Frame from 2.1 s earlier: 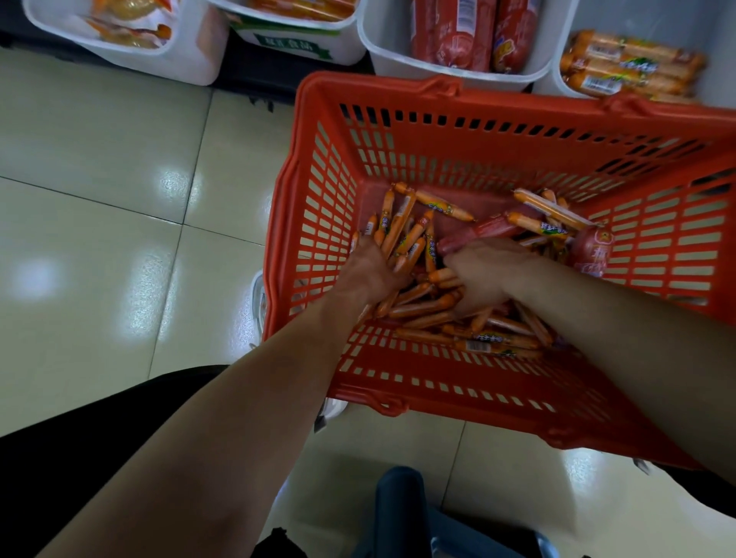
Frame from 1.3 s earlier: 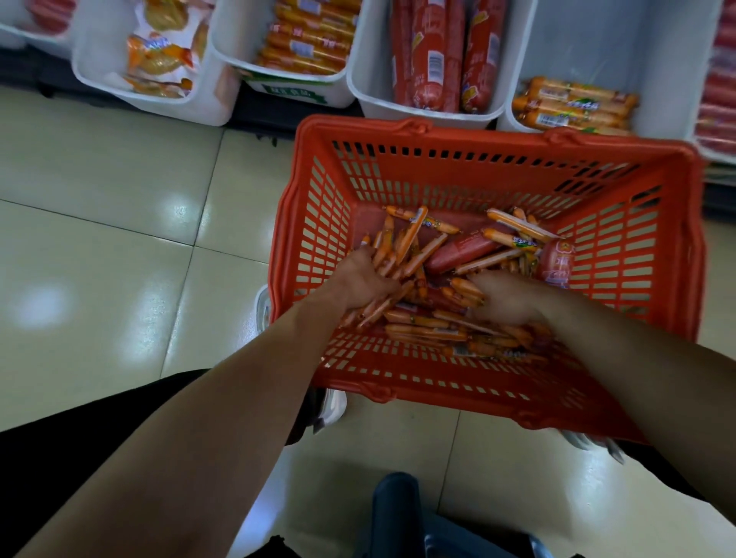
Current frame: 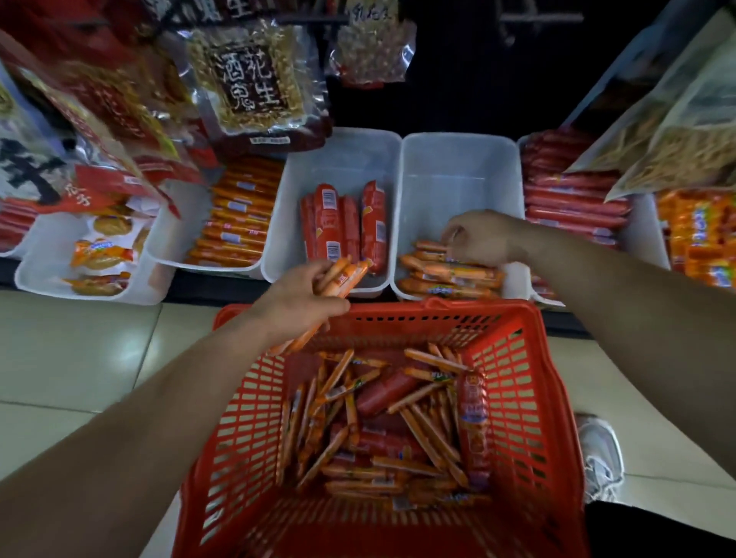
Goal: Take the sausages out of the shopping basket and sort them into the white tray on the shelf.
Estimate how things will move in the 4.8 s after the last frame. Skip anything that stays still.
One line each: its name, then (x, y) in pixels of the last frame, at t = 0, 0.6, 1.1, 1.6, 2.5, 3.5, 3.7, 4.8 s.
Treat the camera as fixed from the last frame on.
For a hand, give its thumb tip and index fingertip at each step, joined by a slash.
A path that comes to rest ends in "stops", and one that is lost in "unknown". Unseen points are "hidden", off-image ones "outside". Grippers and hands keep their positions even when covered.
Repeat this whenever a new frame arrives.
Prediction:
bunch of thin orange sausages: (328, 297) (455, 264) (452, 250) (459, 250) (453, 244) stops
bunch of thin orange sausages: hidden hidden hidden hidden (310, 416) (316, 419) (318, 418) (323, 424)
bunch of thin orange sausages: hidden hidden hidden hidden (423, 420) (419, 423) (418, 425) (414, 433)
left hand: (349, 305)/(348, 277) (474, 272)/(480, 244) (478, 270)/(466, 232) (471, 265)/(468, 232) (353, 458)/(322, 392) (336, 439)/(297, 407) (338, 438)/(301, 408) (341, 439)/(324, 427)
right hand: (449, 253)/(444, 241) (537, 260)/(532, 257) (529, 262)/(530, 276) (530, 271)/(534, 266) (388, 464)/(420, 400) (401, 454)/(431, 407) (403, 455)/(426, 407) (399, 461)/(418, 414)

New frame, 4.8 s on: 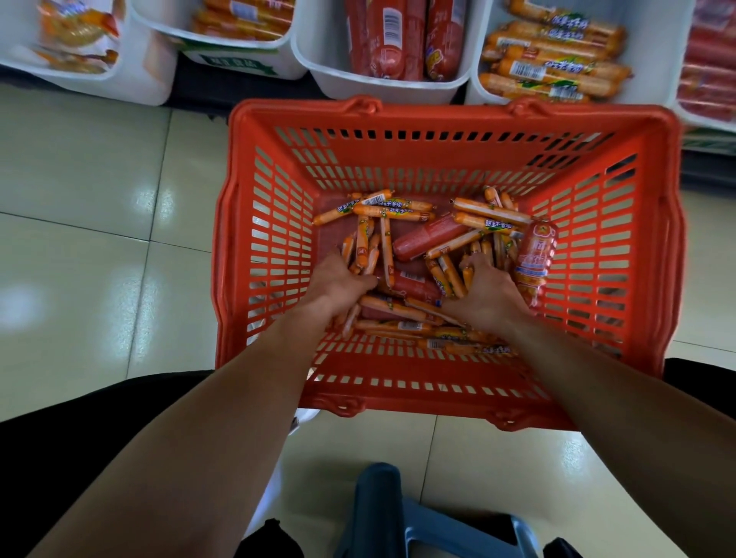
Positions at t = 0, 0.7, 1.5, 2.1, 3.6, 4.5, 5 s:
bunch of thin orange sausages: (359, 262) (343, 261) (351, 155) outside outside outside (395, 12)
bunch of thin orange sausages: (458, 278) (439, 278) (554, 131) outside (553, 6) outside outside
left hand: (378, 278)/(359, 267) (360, 284)/(340, 250) (377, 201)/(362, 118) (414, 10)/outside (399, 18)/outside (409, 36)/outside (416, 51)/outside
right hand: (439, 303)/(463, 262) (425, 307)/(436, 275) (523, 194)/(534, 121) outside (506, 31)/(513, 9) (565, 70)/(552, 23) (589, 58)/(562, 21)

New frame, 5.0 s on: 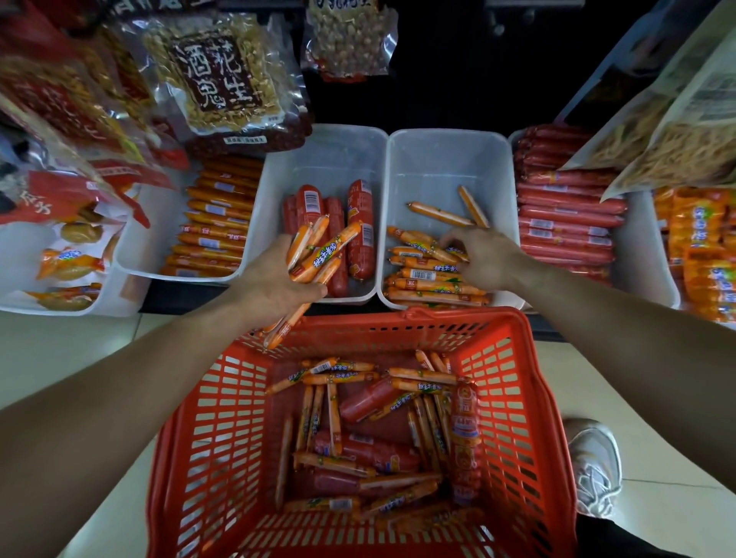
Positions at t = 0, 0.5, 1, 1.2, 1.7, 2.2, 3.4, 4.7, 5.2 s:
bunch of thin orange sausages: (311, 267) (310, 262) (319, 254) (374, 230) (454, 254) (441, 256) (452, 257) (441, 242) (449, 240)
bunch of thin orange sausages: (435, 253) (435, 240) (436, 247) (442, 271) stops
left hand: (329, 288)/(313, 249) (328, 282)/(311, 243) (336, 274)/(322, 231) (387, 259)/(380, 211) (445, 275)/(471, 235) (454, 256)/(461, 227) (472, 257)/(471, 229) (464, 217)/(446, 201) (491, 228)/(480, 188)
right hand: (464, 267)/(439, 243) (441, 231)/(432, 214) (470, 244)/(435, 231) (506, 235)/(490, 218) (526, 258)/(517, 241) (515, 252)/(516, 247) (514, 250)/(515, 250) stops

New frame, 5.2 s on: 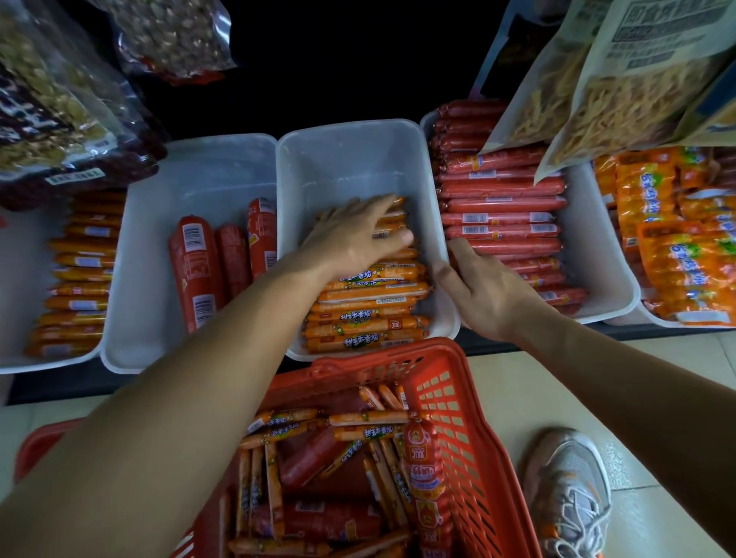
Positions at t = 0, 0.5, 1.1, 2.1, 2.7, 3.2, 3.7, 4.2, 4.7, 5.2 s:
bunch of thin orange sausages: (374, 253) (375, 241) (366, 228) stops
bunch of thin orange sausages: hidden hidden hidden (240, 480) (249, 480) (246, 487) (206, 494) (130, 527) (73, 484) (142, 323)
bunch of thin orange sausages: hidden hidden (363, 416) (363, 416) (347, 454) (312, 478) (285, 459) (256, 468) (276, 370) (327, 271)
left hand: (411, 237)/(394, 189) (399, 274)/(381, 183) (333, 301)/(302, 223) (278, 508)/(224, 444) (262, 504)/(231, 477) (253, 495)/(252, 485) (219, 489)/(213, 474) (160, 528)/(150, 508) (127, 479)/(125, 404) (169, 323)/(161, 305)
right hand: (435, 261)/(443, 265) (436, 260)/(442, 264) (413, 257)/(437, 217) (369, 463)/(381, 393) (357, 465)/(360, 417) (326, 489)/(326, 448) (306, 487)/(312, 477) (269, 486)/(284, 480) (315, 405)/(339, 403) (349, 288)/(343, 264)

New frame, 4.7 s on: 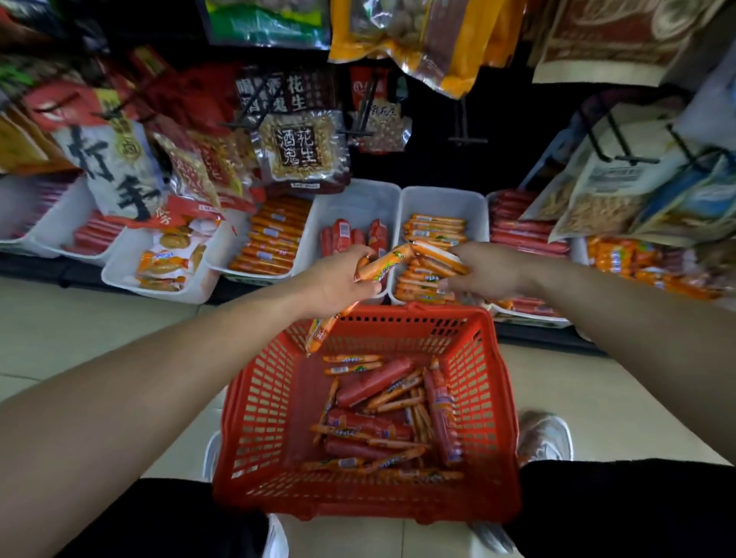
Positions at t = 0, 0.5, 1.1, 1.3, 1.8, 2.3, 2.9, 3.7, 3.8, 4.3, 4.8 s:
bunch of thin orange sausages: (366, 280) (349, 254) (370, 236) (370, 233) (358, 241) (458, 271) (441, 276) (446, 266) (448, 266) (437, 257) (437, 257)
bunch of thin orange sausages: (439, 259) (425, 259) (427, 246) (427, 246) (427, 246) hidden hidden hidden hidden hidden hidden
thin orange sausage: hidden hidden (362, 307) (368, 307) (423, 271) (439, 290) hidden hidden hidden hidden hidden
left hand: (382, 283)/(377, 264) (359, 257)/(354, 250) (380, 234)/(371, 241) (378, 231)/(376, 237) (365, 247)/(362, 244) (447, 280)/(461, 255) (427, 279)/(436, 270) (449, 272)/(443, 243) (450, 268)/(445, 240) (400, 297)/(397, 275) (357, 414)/(344, 387)
right hand: (439, 285)/(451, 283) (433, 272)/(429, 261) (357, 297)/(358, 292) (357, 295)/(364, 296) (430, 273)/(426, 259) (506, 255)/(501, 248) (467, 278)/(459, 268) (492, 280)/(491, 269) (491, 280)/(492, 270) (468, 290)/(465, 267) (420, 407)/(428, 375)

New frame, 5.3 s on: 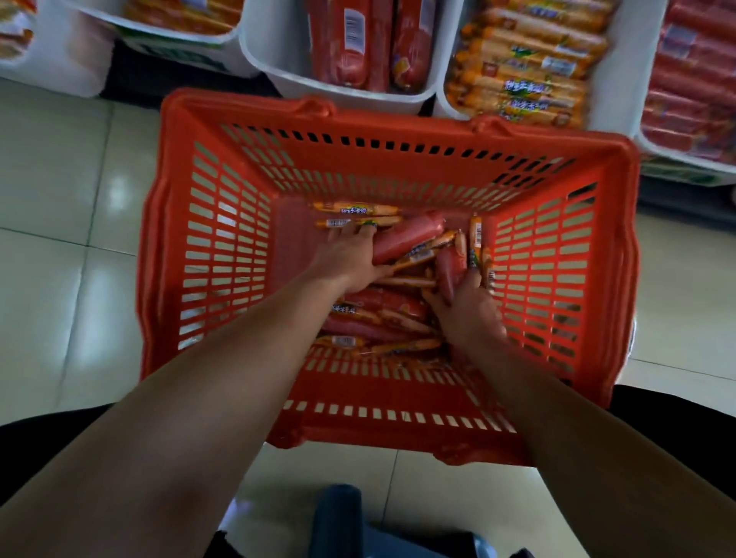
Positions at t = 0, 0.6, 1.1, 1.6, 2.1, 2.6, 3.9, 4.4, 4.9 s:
thick red sausage: (400, 239) (349, 230) (207, 139) (178, 27) outside outside (300, 38) stops
thick red sausage with printed label: (455, 288) (452, 270) (467, 75) outside (403, 36) stops
bunch of thin orange sausages: hidden hidden (459, 273) (459, 273) (459, 273) (459, 273) (454, 257) (436, 251) (421, 250)
thin orange sausage: hidden hidden (321, 267) (321, 267) (321, 267) (321, 267) (327, 250) (369, 258) (359, 261)
left hand: (393, 268)/(371, 231) (334, 267)/(308, 216) (110, 238)/(84, 105) (126, 83)/(96, 11) outside (303, 34)/(294, 21) (350, 274)/(314, 235) (374, 273)/(361, 240) (351, 265)/(344, 244)
right hand: (431, 294)/(467, 284) (442, 310)/(461, 296) (494, 131)/(512, 50) outside (428, 41)/(429, 32) (433, 54)/(441, 23) (425, 272)/(480, 233) (424, 280)/(463, 234) (400, 287)/(432, 242)

